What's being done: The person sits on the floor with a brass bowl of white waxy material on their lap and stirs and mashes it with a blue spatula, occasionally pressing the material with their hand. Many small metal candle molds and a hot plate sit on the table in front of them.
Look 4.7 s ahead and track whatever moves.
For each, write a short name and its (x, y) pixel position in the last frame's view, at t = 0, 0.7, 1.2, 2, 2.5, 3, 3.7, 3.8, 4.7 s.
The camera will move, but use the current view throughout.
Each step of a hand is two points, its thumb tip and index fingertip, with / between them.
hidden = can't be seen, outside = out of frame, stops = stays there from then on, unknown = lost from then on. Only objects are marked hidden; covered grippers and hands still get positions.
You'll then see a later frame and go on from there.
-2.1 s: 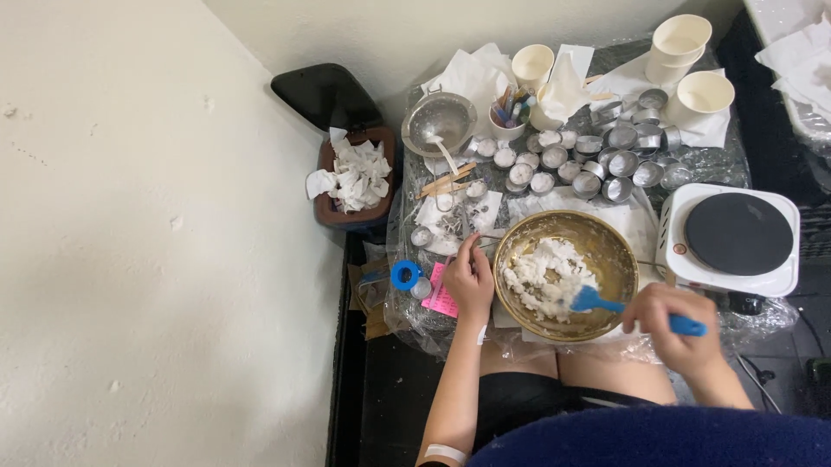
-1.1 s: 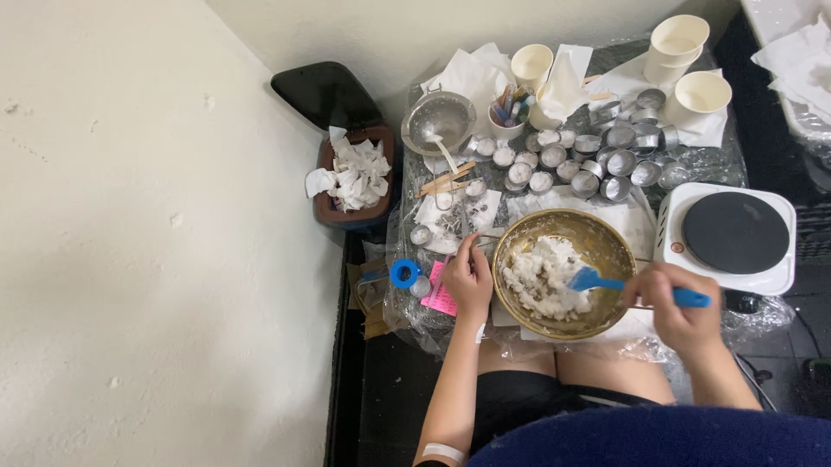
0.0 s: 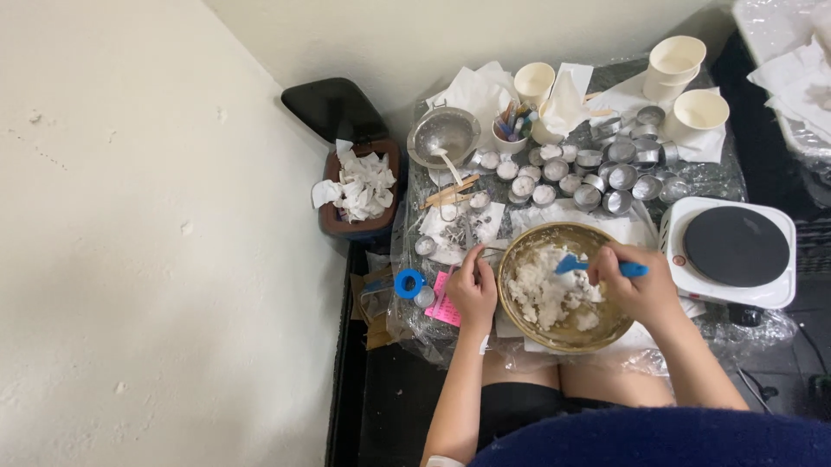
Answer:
blue spatula: (599, 267) (583, 281) (634, 291) (600, 280) (617, 289) (616, 270) (645, 313) (603, 325) (657, 313)
right hand: (602, 247)/(596, 271) (584, 263)/(578, 288) (652, 264)/(640, 295) (608, 264)/(599, 288) (620, 279)/(610, 295) (643, 251)/(628, 283) (671, 287)/(657, 324) (636, 309)/(632, 339) (683, 333)/(672, 325)

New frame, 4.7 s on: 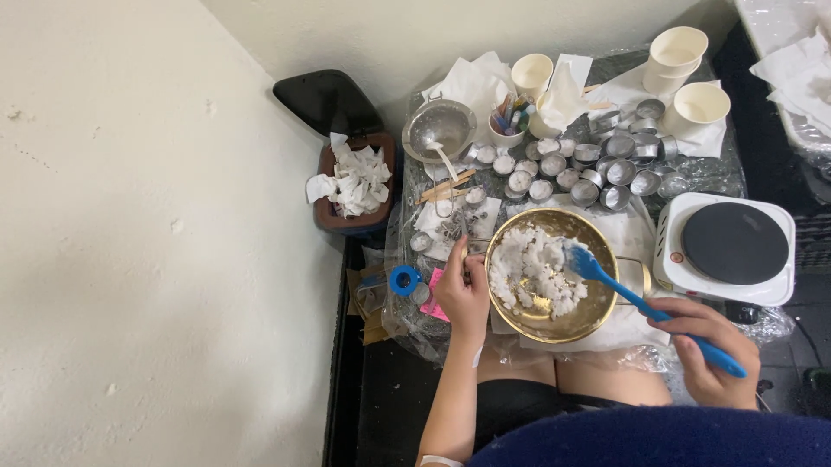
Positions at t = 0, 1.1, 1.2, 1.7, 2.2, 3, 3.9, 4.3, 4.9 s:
blue spatula: (652, 310) (611, 317) (616, 320) (644, 310) (600, 315) (541, 227) (587, 225) (549, 254) (590, 239)
left hand: (470, 257)/(465, 237) (493, 271)/(474, 255) (493, 270)/(475, 255) (492, 268)/(477, 256) (495, 270)/(481, 256) (492, 263)/(479, 249) (488, 259)/(478, 247) (485, 255)/(473, 243) (492, 258)/(474, 246)
right hand: (678, 330)/(667, 322) (656, 328)/(623, 325) (645, 329)/(621, 328) (725, 326)/(660, 331) (636, 320)/(614, 329) (550, 182)/(547, 221) (617, 190)/(591, 224) (572, 220)/(555, 253) (588, 229)/(586, 242)

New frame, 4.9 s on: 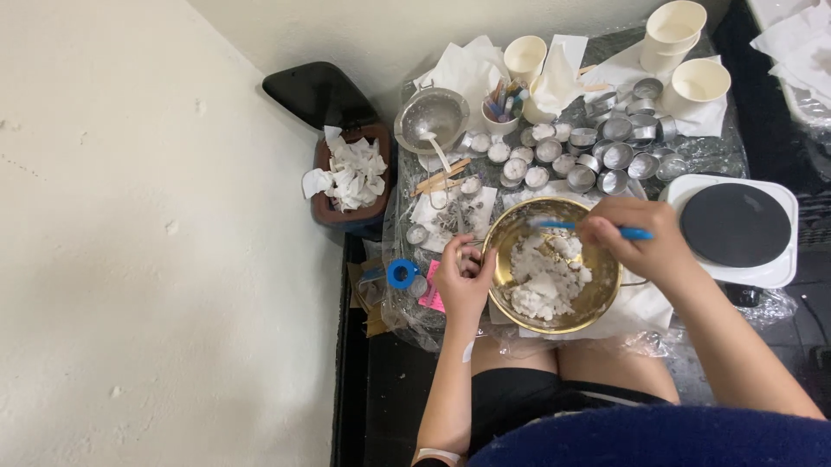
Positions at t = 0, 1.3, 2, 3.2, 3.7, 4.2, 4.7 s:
blue spatula: (591, 230) (651, 309) (631, 293) (660, 285) (670, 281) (633, 294) (602, 289)
left hand: (491, 251)/(473, 239) (498, 246)/(483, 234) (487, 252)/(471, 243) (483, 250)/(473, 240) (491, 251)/(475, 239) (500, 248)/(484, 233) (492, 253)/(489, 244)
right hand: (589, 220)/(587, 233) (693, 282)/(658, 302) (677, 302)/(648, 307) (721, 282)/(680, 292) (704, 293)/(673, 298) (684, 276)/(650, 295) (644, 276)/(619, 291)

